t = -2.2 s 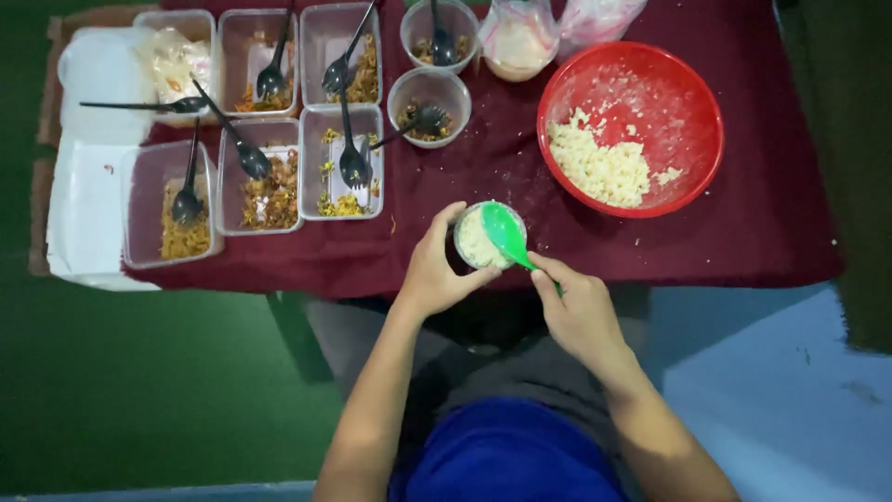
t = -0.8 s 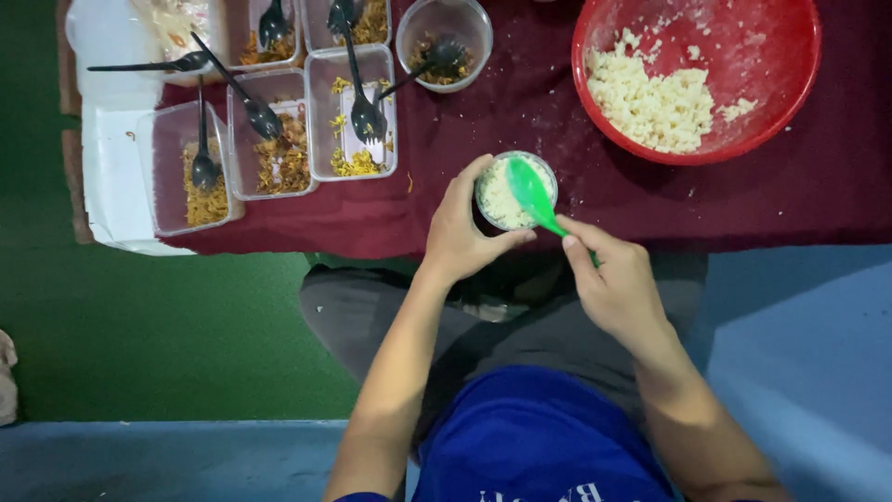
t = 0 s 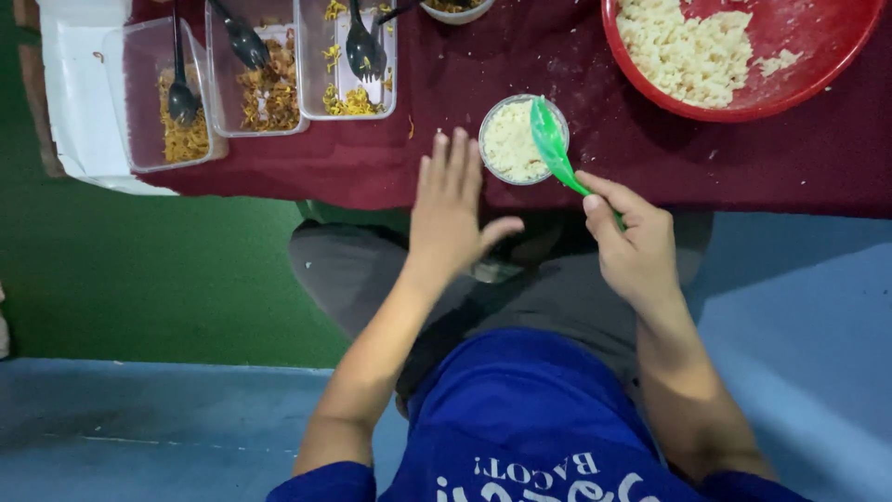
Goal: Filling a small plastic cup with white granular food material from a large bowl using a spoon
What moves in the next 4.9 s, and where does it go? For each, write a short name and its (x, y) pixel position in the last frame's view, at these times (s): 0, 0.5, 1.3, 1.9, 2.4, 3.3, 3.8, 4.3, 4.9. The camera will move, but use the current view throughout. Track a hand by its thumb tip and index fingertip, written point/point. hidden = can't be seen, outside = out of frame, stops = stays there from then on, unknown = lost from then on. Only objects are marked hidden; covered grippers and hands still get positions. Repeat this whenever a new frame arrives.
green plastic spoon: (560, 160) (545, 177) (549, 194) (538, 167) (533, 159) (539, 165) (546, 157) (553, 154) (556, 155)
left hand: (524, 229)/(477, 144) (408, 135)/(399, 129) (268, 15)/(276, 26) (539, 198)/(475, 111) (532, 198)/(483, 103) (537, 186)/(491, 98) stops
right hand: (593, 198)/(579, 172) (581, 214)/(566, 192) (587, 231)/(571, 208) (570, 199)/(556, 180) (563, 193)/(549, 174) (577, 200)/(558, 184) (581, 189)/(566, 175) (592, 187)/(575, 169) (593, 185)/(578, 169)

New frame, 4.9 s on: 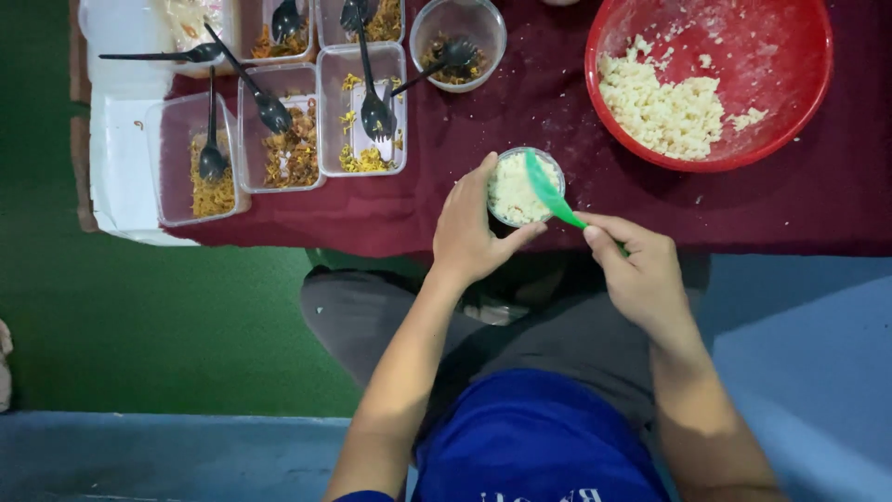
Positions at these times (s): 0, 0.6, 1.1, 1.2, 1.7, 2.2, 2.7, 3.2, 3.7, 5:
green plastic spoon: (556, 202) (548, 199) (554, 188) (551, 194) (540, 206) (546, 204) (536, 210) (540, 200) (540, 198) (539, 209)
right hand: (591, 228)/(576, 214) (587, 220)/(573, 209) (585, 209)/(567, 199) (589, 218)/(571, 208) (576, 238)/(559, 230) (581, 233)/(562, 217) (570, 238)/(553, 222) (578, 232)/(561, 214) (571, 230)/(556, 211) (564, 240)/(555, 220)

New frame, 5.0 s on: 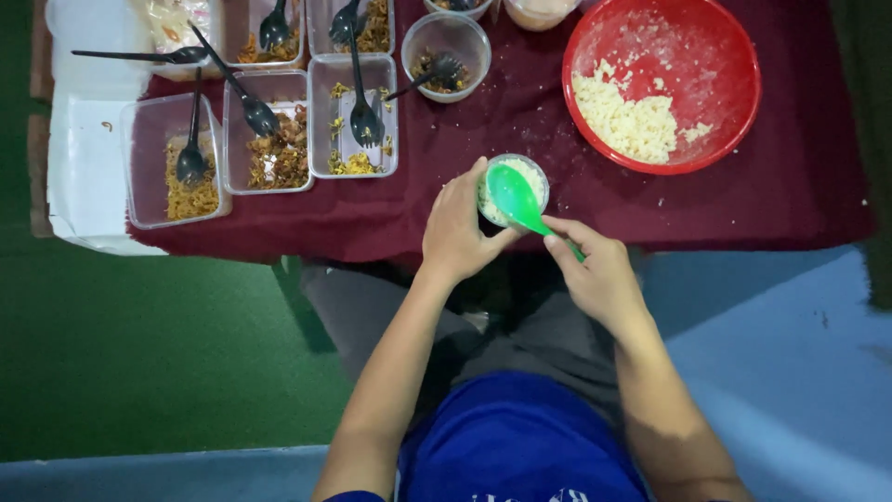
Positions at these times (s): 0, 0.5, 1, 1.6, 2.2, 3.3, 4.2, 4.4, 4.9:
green plastic spoon: (527, 211) (534, 204) (535, 208) (539, 201) (531, 200) (543, 191) (541, 197) stops
right hand: (551, 238)/(542, 220) (561, 226)/(547, 210) (566, 225)/(550, 219) (565, 223)/(548, 214) (560, 228)/(544, 215) (571, 214)/(557, 203) (574, 218)/(555, 208) (571, 222)/(553, 210) (566, 221)/(547, 211)

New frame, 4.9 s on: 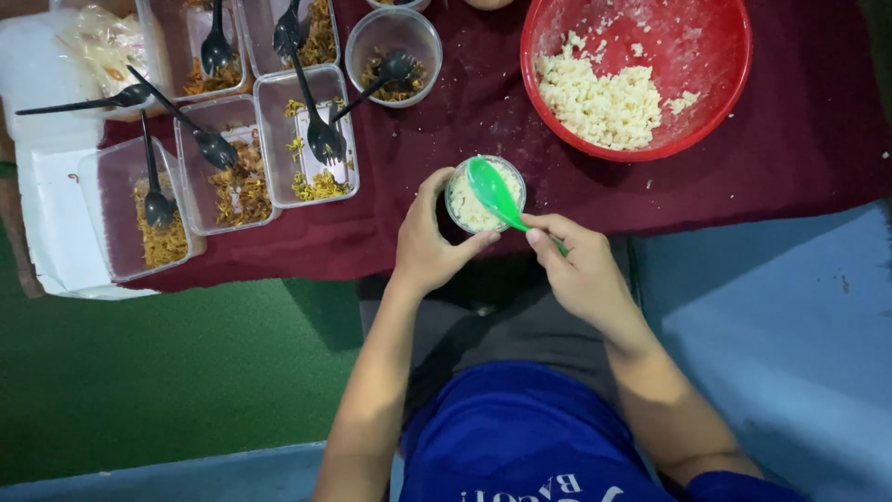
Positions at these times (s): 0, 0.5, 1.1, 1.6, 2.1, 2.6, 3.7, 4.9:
green plastic spoon: (505, 206) (488, 220) (502, 206) (502, 208) (499, 208) (488, 211) (504, 202) (491, 216)
right hand: (535, 227)/(516, 217) (522, 241)/(506, 225) (531, 235)/(516, 220) (528, 238)/(515, 221) (526, 234)/(513, 219) (521, 240)/(501, 227) (538, 233)/(521, 217) (525, 246)/(507, 228)

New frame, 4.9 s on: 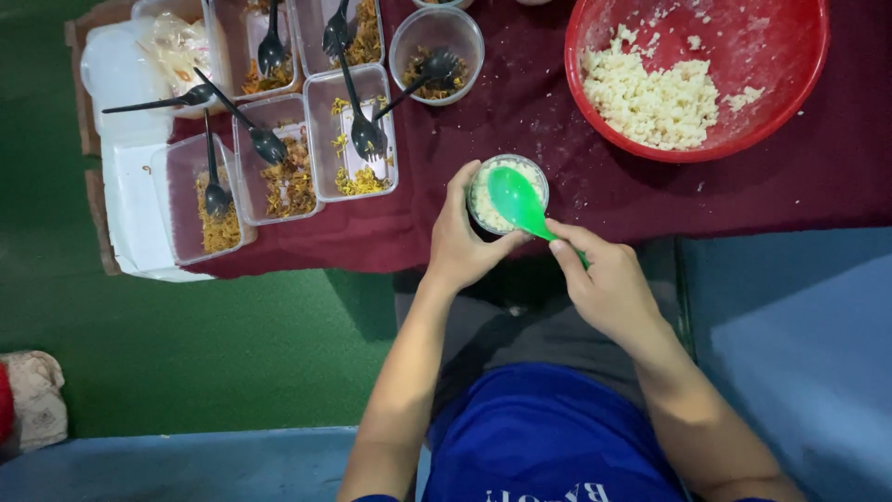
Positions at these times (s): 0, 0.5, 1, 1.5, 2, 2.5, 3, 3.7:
right hand: (562, 245)/(544, 226) (566, 239)/(549, 221) (562, 243)/(544, 228) (562, 240)/(545, 226) (570, 239)/(548, 221) (566, 235)/(546, 221) (562, 233)/(541, 220) (557, 228)/(540, 209)

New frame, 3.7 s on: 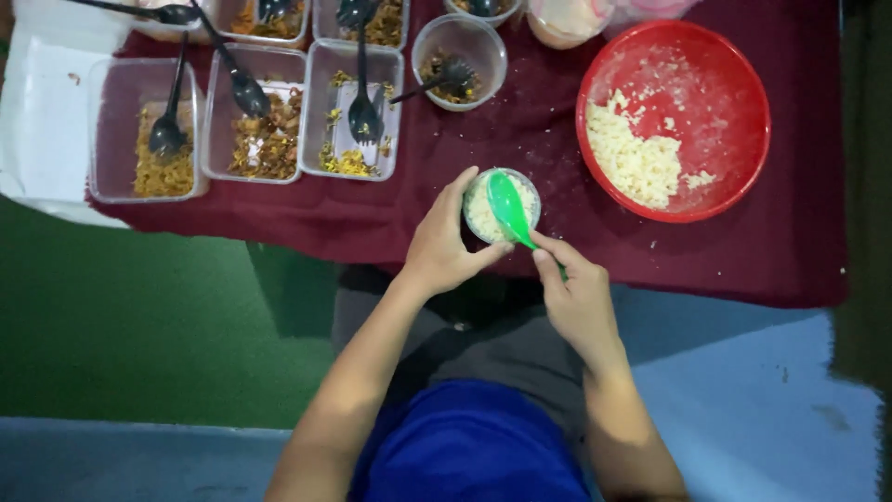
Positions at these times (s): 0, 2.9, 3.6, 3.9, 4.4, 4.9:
green plastic spoon: (516, 223) (527, 208) (527, 208) (527, 208) (527, 208) (519, 226)
left hand: (511, 253)/(475, 168) (514, 234)/(466, 165) (517, 236)/(466, 164) (516, 236)/(464, 164) (515, 239)/(463, 167) (506, 245)/(470, 167)
right hand: (541, 252)/(528, 232) (761, 410)/(763, 388) (816, 387)/(864, 336) (712, 372)/(758, 309) (542, 252)/(571, 206) (547, 256)/(535, 237)

